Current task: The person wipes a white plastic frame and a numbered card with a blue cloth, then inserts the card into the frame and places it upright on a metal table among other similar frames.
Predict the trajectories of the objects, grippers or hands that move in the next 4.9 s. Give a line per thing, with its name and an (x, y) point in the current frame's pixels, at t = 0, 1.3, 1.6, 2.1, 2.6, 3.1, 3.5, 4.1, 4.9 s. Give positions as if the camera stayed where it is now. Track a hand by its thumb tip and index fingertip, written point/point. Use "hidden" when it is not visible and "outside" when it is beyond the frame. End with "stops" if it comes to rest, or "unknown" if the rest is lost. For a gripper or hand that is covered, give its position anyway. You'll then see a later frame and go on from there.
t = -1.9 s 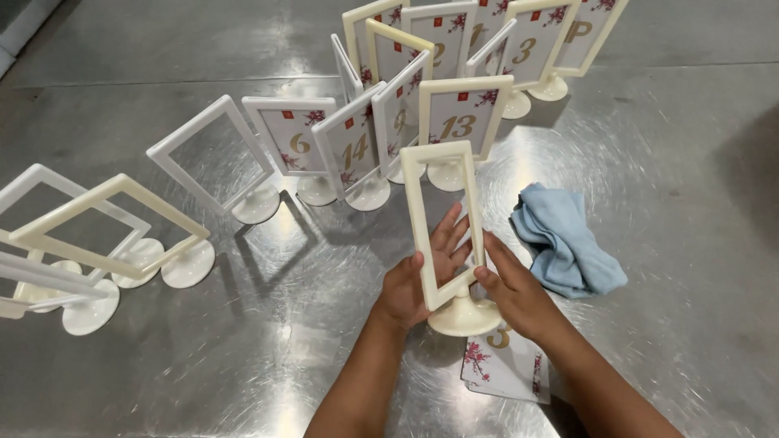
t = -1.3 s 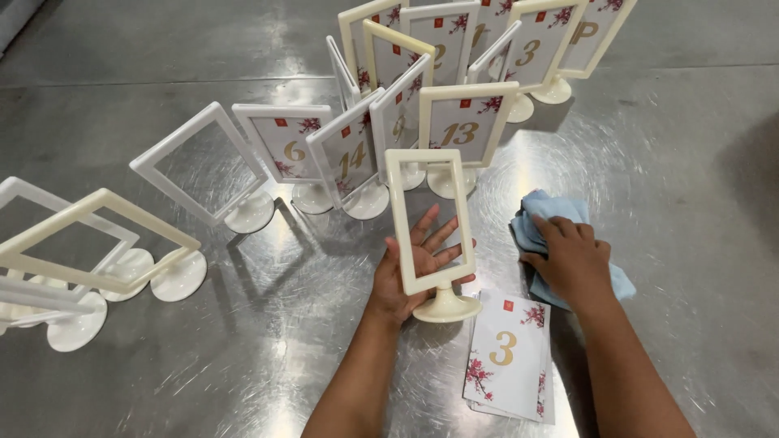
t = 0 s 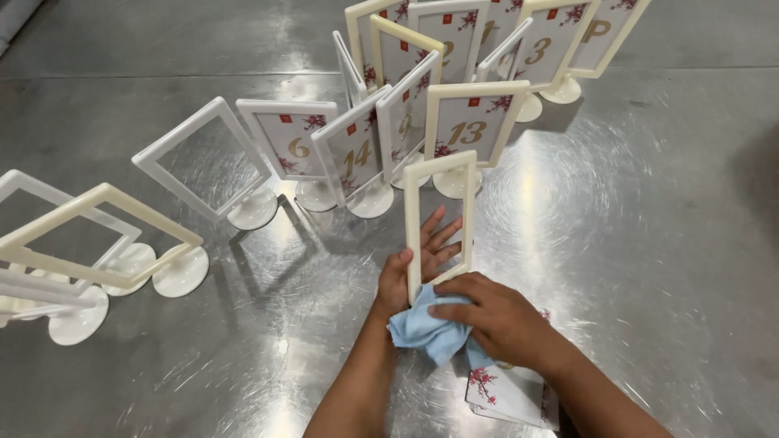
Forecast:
cream plastic frame with round stand: (441, 227) (432, 226) (439, 228) (430, 226) (436, 230) (440, 231) (456, 243) (442, 235) (457, 247)
light blue cloth: (432, 326) (438, 287) (461, 264) (467, 263) (479, 260) (470, 262) (496, 237) (482, 259) (494, 200)
left hand: (407, 248)/(444, 208) (397, 240)/(436, 208) (403, 242)/(442, 209) (394, 233)/(438, 208) (396, 230)/(446, 210) (400, 233)/(449, 215) (416, 246)/(468, 225) (396, 240)/(449, 215) (413, 247)/(469, 229)
right hand: (465, 324)/(439, 315) (465, 312)/(427, 293) (492, 285)/(461, 266) (495, 284)/(466, 265) (510, 274)/(477, 250) (498, 285)/(464, 265) (523, 275)/(492, 242) (518, 288)/(480, 263) (524, 227)/(511, 180)

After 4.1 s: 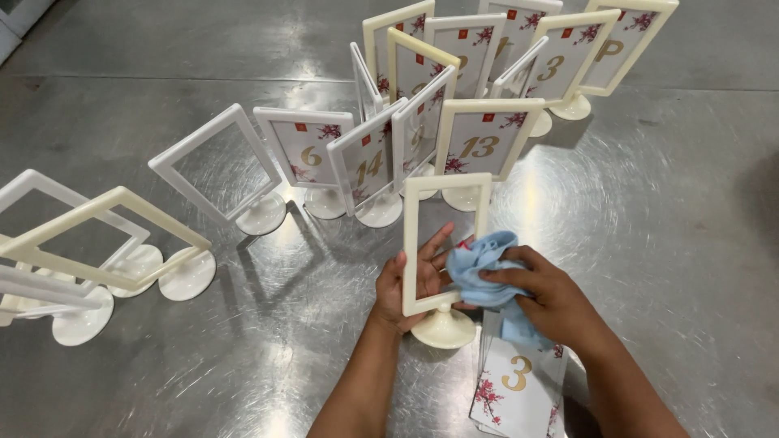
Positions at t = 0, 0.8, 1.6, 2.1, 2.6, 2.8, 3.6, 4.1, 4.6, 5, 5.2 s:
cream plastic frame with round stand: (446, 247) (461, 259) (458, 284) (461, 264) (449, 242) (448, 290) (454, 241) (438, 243) (415, 237) (426, 243) (439, 236)
light blue cloth: (486, 271) (500, 214) (465, 221) (503, 205) (428, 265) (458, 232) (420, 291) (436, 311) (564, 225) (566, 245) (566, 245)
left hand: (400, 251)/(453, 226) (417, 257)/(472, 241) (426, 257)/(470, 250) (420, 251)/(478, 246) (404, 241)/(450, 234) (412, 251)/(458, 244) (405, 247)/(452, 235) (384, 238)/(441, 218) (366, 242)/(427, 214) (400, 258)/(428, 218) (424, 262)/(414, 218)
right hand: (521, 302)/(483, 276) (529, 242)/(517, 194) (493, 252)/(464, 216) (527, 234)/(520, 194) (460, 287)/(423, 266) (484, 261)/(463, 228) (449, 328)/(414, 313) (468, 333)/(442, 330) (543, 258)/(542, 220) (454, 319)/(455, 271) (459, 306)/(458, 264)

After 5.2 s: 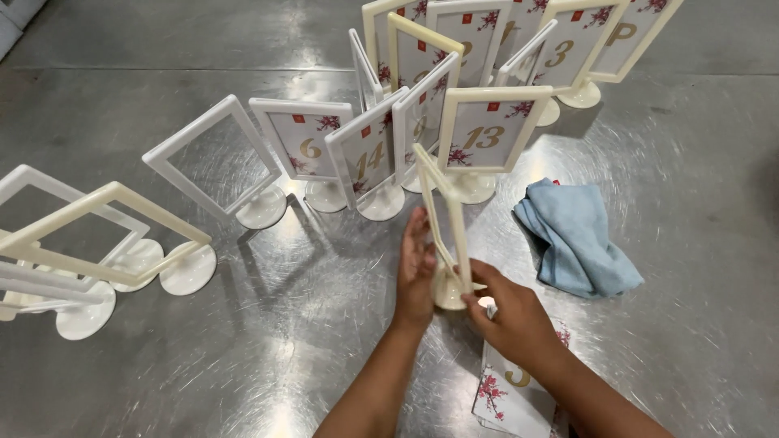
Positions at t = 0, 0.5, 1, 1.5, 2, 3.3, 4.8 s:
light blue cloth: (575, 238) (575, 238) (567, 225) (454, 339) (477, 296) (456, 290) (468, 269)
left hand: (427, 256)/(417, 210) (378, 233)/(450, 213) (381, 231)/(456, 215) (387, 233)/(449, 213) (382, 232)/(450, 214) (400, 242)/(457, 220) (382, 231)/(449, 231)
right hand: (463, 300)/(463, 257) (498, 265)/(493, 235) (542, 244)/(585, 207) (502, 329)/(463, 303) (517, 292)/(493, 265) (505, 305)/(464, 281) (493, 280)/(471, 265)

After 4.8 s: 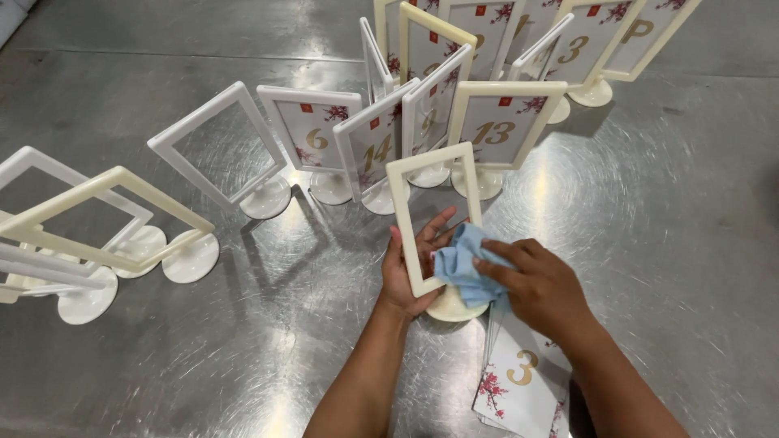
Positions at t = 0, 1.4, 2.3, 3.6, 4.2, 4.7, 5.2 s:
cream plastic frame with round stand: (436, 224) (461, 243) (458, 262) (469, 238) (467, 226) (457, 227) (458, 228)
light blue cloth: (472, 265) (513, 228) (455, 196) (524, 177) (435, 254) (415, 286) (418, 276)
left hand: (387, 224)/(453, 226) (405, 233)/(469, 222) (418, 234)/(469, 224) (416, 234)/(476, 217) (409, 224)/(462, 215) (402, 220)/(465, 209) (399, 222)/(465, 212)
right hand: (496, 277)/(475, 261) (543, 263)/(536, 217) (489, 233)/(459, 202) (552, 206)/(536, 159) (460, 279)/(435, 259) (445, 311)/(414, 295) (445, 309)/(419, 285)

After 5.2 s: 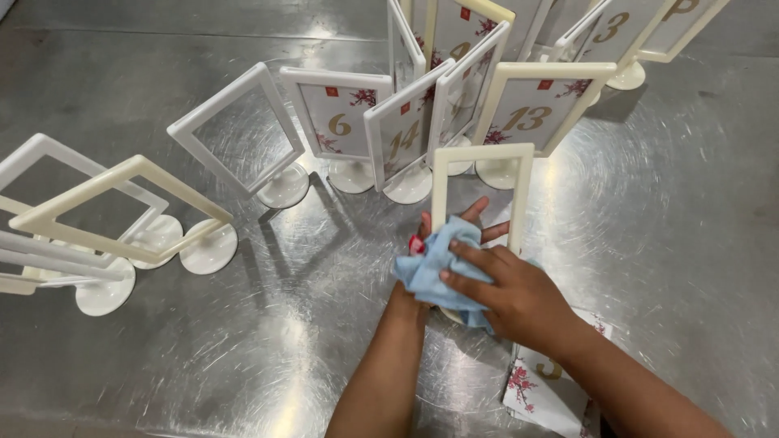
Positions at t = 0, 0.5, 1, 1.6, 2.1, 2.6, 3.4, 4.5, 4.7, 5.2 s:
cream plastic frame with round stand: (480, 217) (485, 222) (456, 212) (456, 217) (520, 203) (534, 183) (465, 155) stops
light blue cloth: (443, 268) (493, 272) (562, 238) (624, 226) (624, 226) (624, 226) (624, 226) (624, 226) (624, 226) (567, 224)
clear plastic sheet: hidden hidden hidden hidden hidden hidden hidden (532, 266) (496, 263) (473, 247)
left hand: (419, 210)/(486, 200) (428, 214)/(492, 201) (407, 215)/(470, 193) (432, 233)/(453, 189) (455, 234)/(451, 194) (475, 237)/(462, 191) (455, 222)/(420, 187) (488, 246)/(552, 252) (460, 227)/(528, 226) (424, 221)/(479, 202)
right hand: (467, 300)/(442, 276) (529, 300)/(499, 281) (592, 257)/(575, 227) (497, 294)/(500, 251) (555, 240)/(555, 228) (551, 226)/(566, 195) (513, 247)/(512, 212) (548, 252)/(541, 231) (548, 227)/(559, 192) (571, 228)/(571, 193)

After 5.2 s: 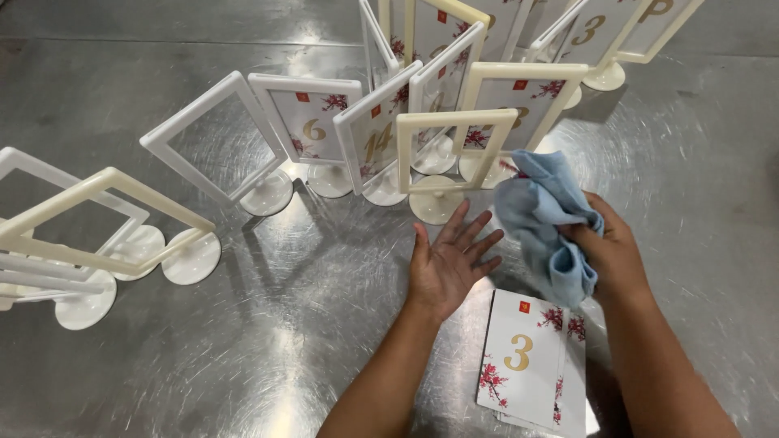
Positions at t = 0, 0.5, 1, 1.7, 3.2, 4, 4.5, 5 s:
light blue cloth: (550, 225) (490, 225) (497, 226) (471, 260) (489, 282) (509, 256) (498, 255) (502, 251)
clear plastic sheet: (460, 249) (470, 262) (465, 260) hidden (453, 251) (472, 273) hidden hidden
left hand: (410, 224)/(465, 204) (435, 232)/(500, 225) (432, 231)/(488, 219) (425, 228)/(477, 212) (409, 226)/(466, 201) (437, 234)/(504, 229) (447, 238)/(503, 231) (462, 241)/(507, 240)
right hand: (557, 228)/(556, 194) (501, 259)/(484, 222) (511, 258)/(490, 223) (487, 280)/(464, 248) (512, 307)/(481, 280) (526, 284)/(502, 249) (520, 282)/(498, 248) (524, 274)/(507, 239)

